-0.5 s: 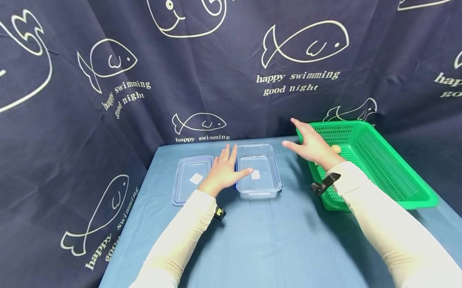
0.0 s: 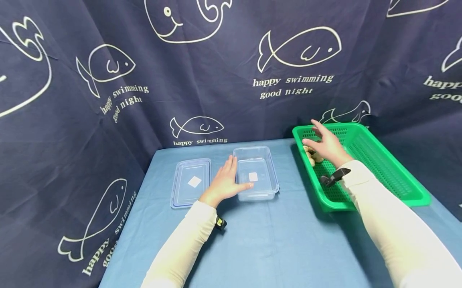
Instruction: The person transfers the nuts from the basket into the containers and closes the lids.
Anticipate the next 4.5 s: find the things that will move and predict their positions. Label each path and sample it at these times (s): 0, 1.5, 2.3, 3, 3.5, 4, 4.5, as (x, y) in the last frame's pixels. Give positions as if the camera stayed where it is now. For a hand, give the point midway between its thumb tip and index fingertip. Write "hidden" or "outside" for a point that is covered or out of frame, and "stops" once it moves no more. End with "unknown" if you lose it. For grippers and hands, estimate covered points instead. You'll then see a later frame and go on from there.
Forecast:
pale walnut: hidden (331, 150) (332, 147) (317, 136) (300, 130) (275, 133) (258, 139)
right hand: (313, 128) (337, 140) (340, 141) (324, 129) (307, 124) (282, 126) (263, 134)

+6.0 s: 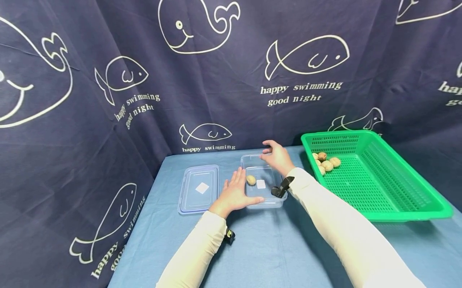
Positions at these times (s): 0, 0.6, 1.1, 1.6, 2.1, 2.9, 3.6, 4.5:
pale walnut: (335, 162) (335, 162) (335, 162) (335, 162) (335, 162) (334, 160) (326, 143) (298, 139)
right hand: (266, 150) (305, 136) (332, 134) (340, 142) (343, 152) (342, 152) (336, 134) (306, 131)

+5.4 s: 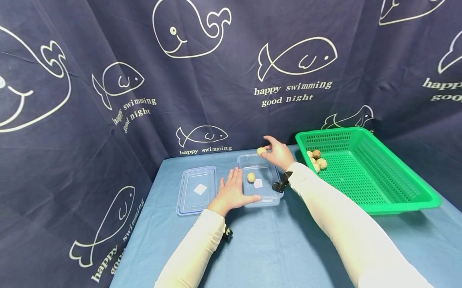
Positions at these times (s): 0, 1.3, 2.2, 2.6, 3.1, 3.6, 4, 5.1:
pale walnut: (261, 151) (249, 172) stops
pale walnut: (321, 163) (321, 163) (321, 163) (321, 163) (321, 163) (321, 163) (321, 163) (312, 144)
right hand: (268, 145) (282, 133) (324, 134) (331, 140) (330, 149) (327, 156) (328, 155) (319, 135)

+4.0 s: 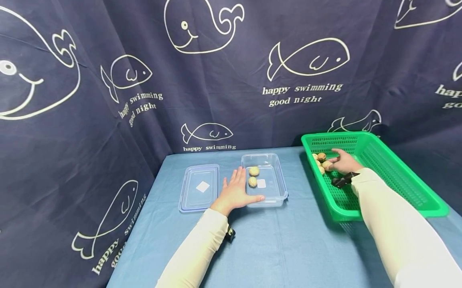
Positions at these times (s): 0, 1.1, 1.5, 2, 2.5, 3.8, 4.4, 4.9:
pale walnut: (327, 166) (319, 147) (308, 144) (291, 144) (276, 149) (258, 157) (262, 169) (262, 169)
right hand: (335, 158) (327, 138) (315, 135) (297, 137) (282, 143) (263, 152) (266, 147) (290, 136)

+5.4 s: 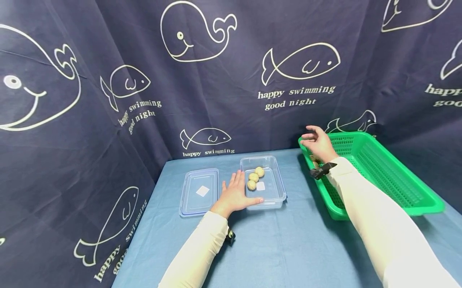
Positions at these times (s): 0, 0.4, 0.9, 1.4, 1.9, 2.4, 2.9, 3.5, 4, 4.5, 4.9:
brown walnut: (318, 158) (318, 158) (318, 158) (318, 158) (319, 158) (320, 152) (317, 145) (308, 141) (294, 142) (281, 147) (274, 148)
right hand: (309, 134) (318, 136) (327, 141) (326, 151) (323, 155) (325, 146) (322, 139) (313, 134) (301, 135) (286, 141) (280, 143)

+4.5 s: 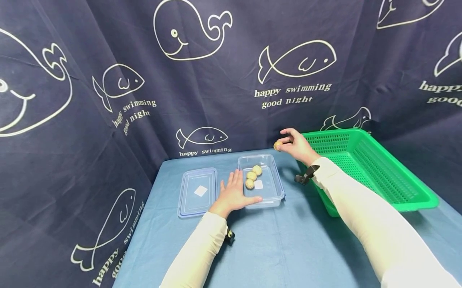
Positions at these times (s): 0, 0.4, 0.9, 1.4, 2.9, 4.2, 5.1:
brown walnut: (278, 146) (272, 147) (268, 163) (269, 193) stops
pale walnut: hidden hidden hidden hidden (317, 168) (316, 160) (308, 146)
right hand: (283, 139) (277, 141) (278, 140) (295, 133) (322, 158) (322, 154) (316, 139)

